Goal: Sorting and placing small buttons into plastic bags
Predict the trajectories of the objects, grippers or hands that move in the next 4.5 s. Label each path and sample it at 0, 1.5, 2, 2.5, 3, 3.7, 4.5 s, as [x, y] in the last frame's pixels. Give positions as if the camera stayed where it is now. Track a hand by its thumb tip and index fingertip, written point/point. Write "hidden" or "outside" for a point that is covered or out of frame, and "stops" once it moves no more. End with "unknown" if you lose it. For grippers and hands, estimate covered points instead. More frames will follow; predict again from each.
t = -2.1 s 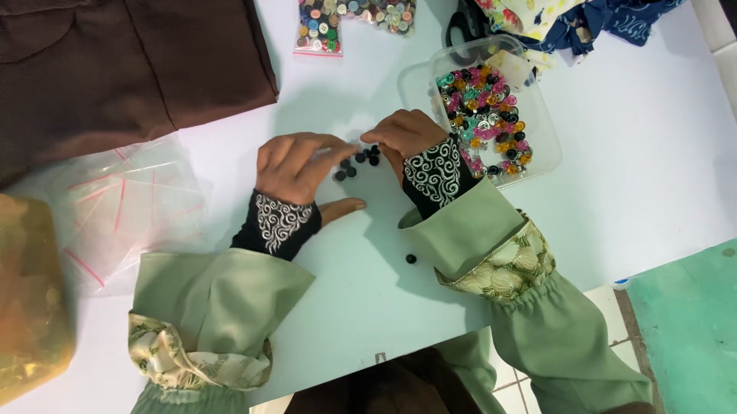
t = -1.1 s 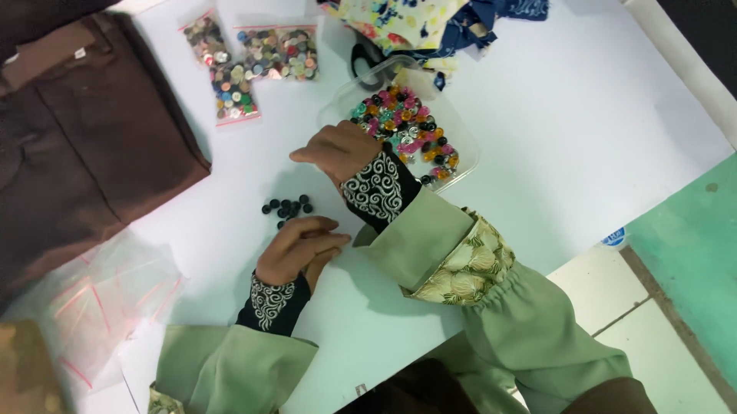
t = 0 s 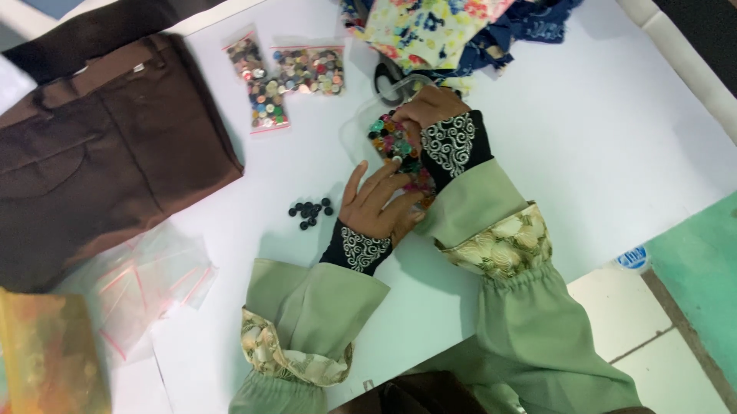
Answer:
left hand: [423, 210]/[418, 196] [301, 234]/[280, 206] stops
right hand: [406, 135]/[401, 134] [305, 202]/[301, 197] [308, 199]/[298, 187] [303, 218]/[285, 195] [316, 212]/[298, 184] stops

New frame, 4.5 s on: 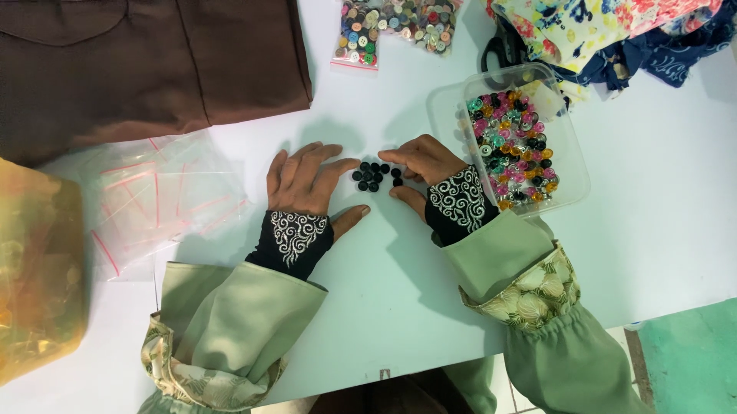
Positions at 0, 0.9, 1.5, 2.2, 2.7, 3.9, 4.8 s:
small clear zip bag with red seal: hidden hidden [181, 194] [195, 193] [286, 210] [347, 208] [330, 205]
left hand: [369, 201]/[354, 162] [357, 218]/[343, 171] [229, 232]/[147, 177] [213, 224]/[160, 195] [294, 221]/[289, 212] [338, 201]/[331, 207] [340, 202]/[328, 182]
right hand: [393, 183]/[384, 152] [383, 191]/[380, 153] [229, 217]/[198, 197] [237, 198]/[234, 191] [305, 226]/[302, 204] [358, 202]/[357, 204] [347, 224]/[337, 194]

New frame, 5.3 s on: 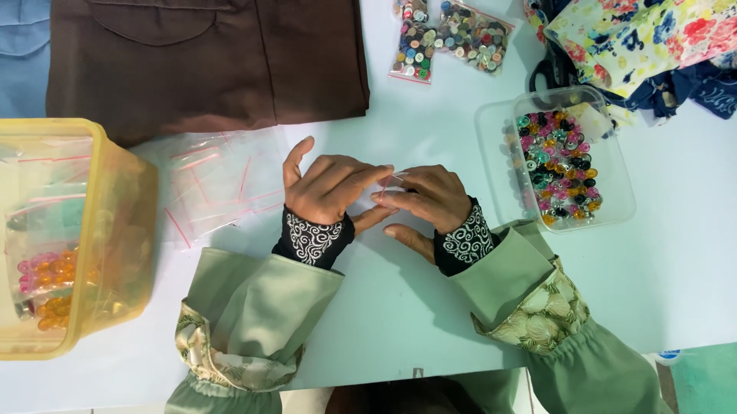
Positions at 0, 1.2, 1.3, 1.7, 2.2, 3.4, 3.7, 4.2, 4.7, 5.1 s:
small clear zip bag with red seal: [378, 193] [387, 200] [389, 200] [387, 201] [367, 185] [393, 207] [395, 209] [379, 193] [382, 194] [395, 209]
left hand: [392, 192]/[387, 171] [404, 211]/[398, 179] [405, 211]/[398, 179] [410, 220]/[406, 180] [381, 192]/[377, 162] [411, 225]/[410, 183] [413, 227]/[413, 189] [398, 205]/[395, 172] [399, 207]/[398, 176] [416, 228]/[417, 190]
right hand: [382, 228]/[378, 194] [433, 179]/[435, 167] [435, 179]/[439, 173] [419, 200]/[419, 188] [420, 190]/[405, 173] [427, 196]/[426, 182] [430, 196]/[422, 191] [416, 199]/[410, 182] [426, 194]/[417, 185] [443, 197]/[439, 182]

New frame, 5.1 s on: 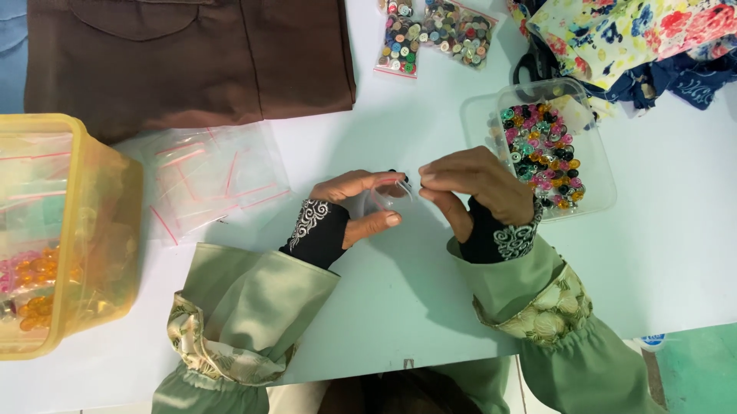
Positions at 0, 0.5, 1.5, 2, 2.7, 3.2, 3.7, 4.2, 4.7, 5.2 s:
small clear zip bag with red seal: [380, 199] [377, 185] [383, 194] [378, 197] [369, 185] [370, 199] [395, 189] [397, 195] [391, 199] [386, 207]
bunch of small black buttons: [398, 176] [402, 180] [423, 181] hidden hidden hidden [387, 200] [390, 210] [387, 207] [381, 222]
left hand: [402, 217]/[402, 179] [390, 205]/[390, 167] [399, 215]/[397, 175] [398, 216]/[398, 177] [386, 201]/[384, 168] [395, 214]/[398, 179] [400, 220]/[401, 184] [403, 224]/[401, 199] [383, 196]/[390, 187] [387, 190]/[391, 187]
right hand: [427, 184]/[423, 169] [408, 180]/[406, 168] [414, 182]/[419, 166] [414, 190]/[409, 180] [410, 176]/[401, 173] [410, 207]/[398, 182] [414, 180]/[420, 163] [423, 177]/[432, 149] [403, 194]/[405, 168] [401, 190]/[401, 194]

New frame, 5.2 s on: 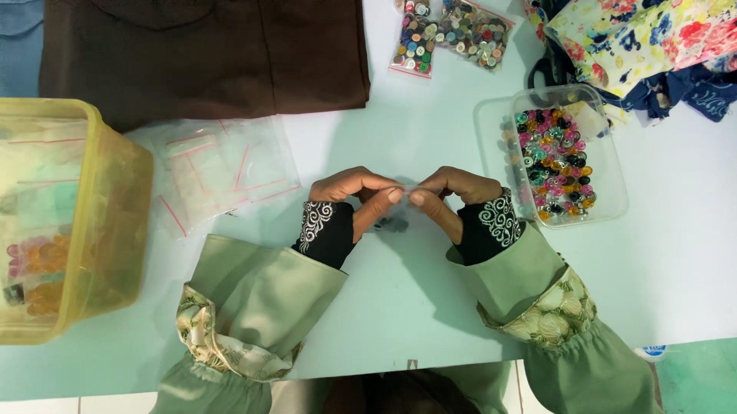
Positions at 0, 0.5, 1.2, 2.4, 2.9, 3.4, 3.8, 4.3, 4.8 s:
small clear zip bag with red seal: [397, 209] [401, 207] [398, 202] [402, 194] [399, 203] [398, 205] [396, 193] [409, 163] [428, 147]
bunch of small black buttons: [393, 224] [396, 220] [393, 215] [400, 212] [397, 218] [397, 220] [391, 210] [406, 191] [414, 173]
left hand: [400, 192]/[404, 189] [400, 192]/[397, 195] [389, 182]/[398, 178] [397, 198]/[400, 168] [401, 203]/[397, 165] [403, 214]/[393, 167] [401, 214]/[384, 161] [407, 202]/[395, 154] [404, 191]/[385, 139]
right hand: [414, 193]/[412, 197] [414, 193]/[412, 195] [425, 183]/[419, 190] [432, 172]/[435, 156] [413, 188]/[410, 185] [415, 182]/[412, 183] [409, 190]/[409, 187] [423, 178]/[419, 172] [426, 175]/[430, 166]

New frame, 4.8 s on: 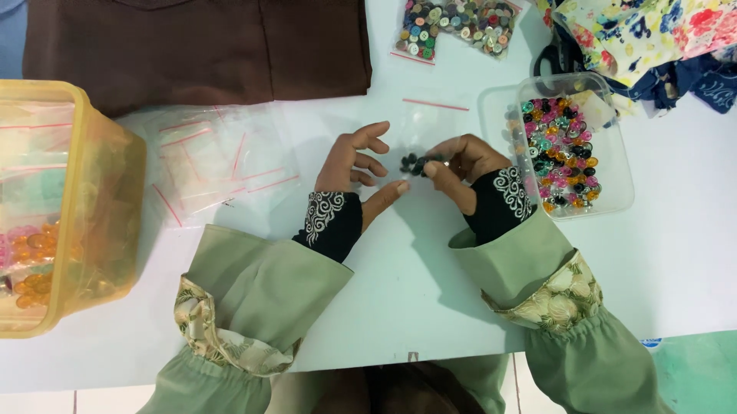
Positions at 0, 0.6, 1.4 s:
small clear zip bag with red seal: [431, 138] [388, 141] [407, 148]
bunch of small black buttons: [416, 166] [406, 165] [403, 178]
left hand: [406, 184]/[386, 129] [401, 179]/[395, 143] [403, 184]/[393, 148]
right hand: [429, 167]/[432, 158] [430, 165]/[432, 143] [413, 181]/[419, 175]

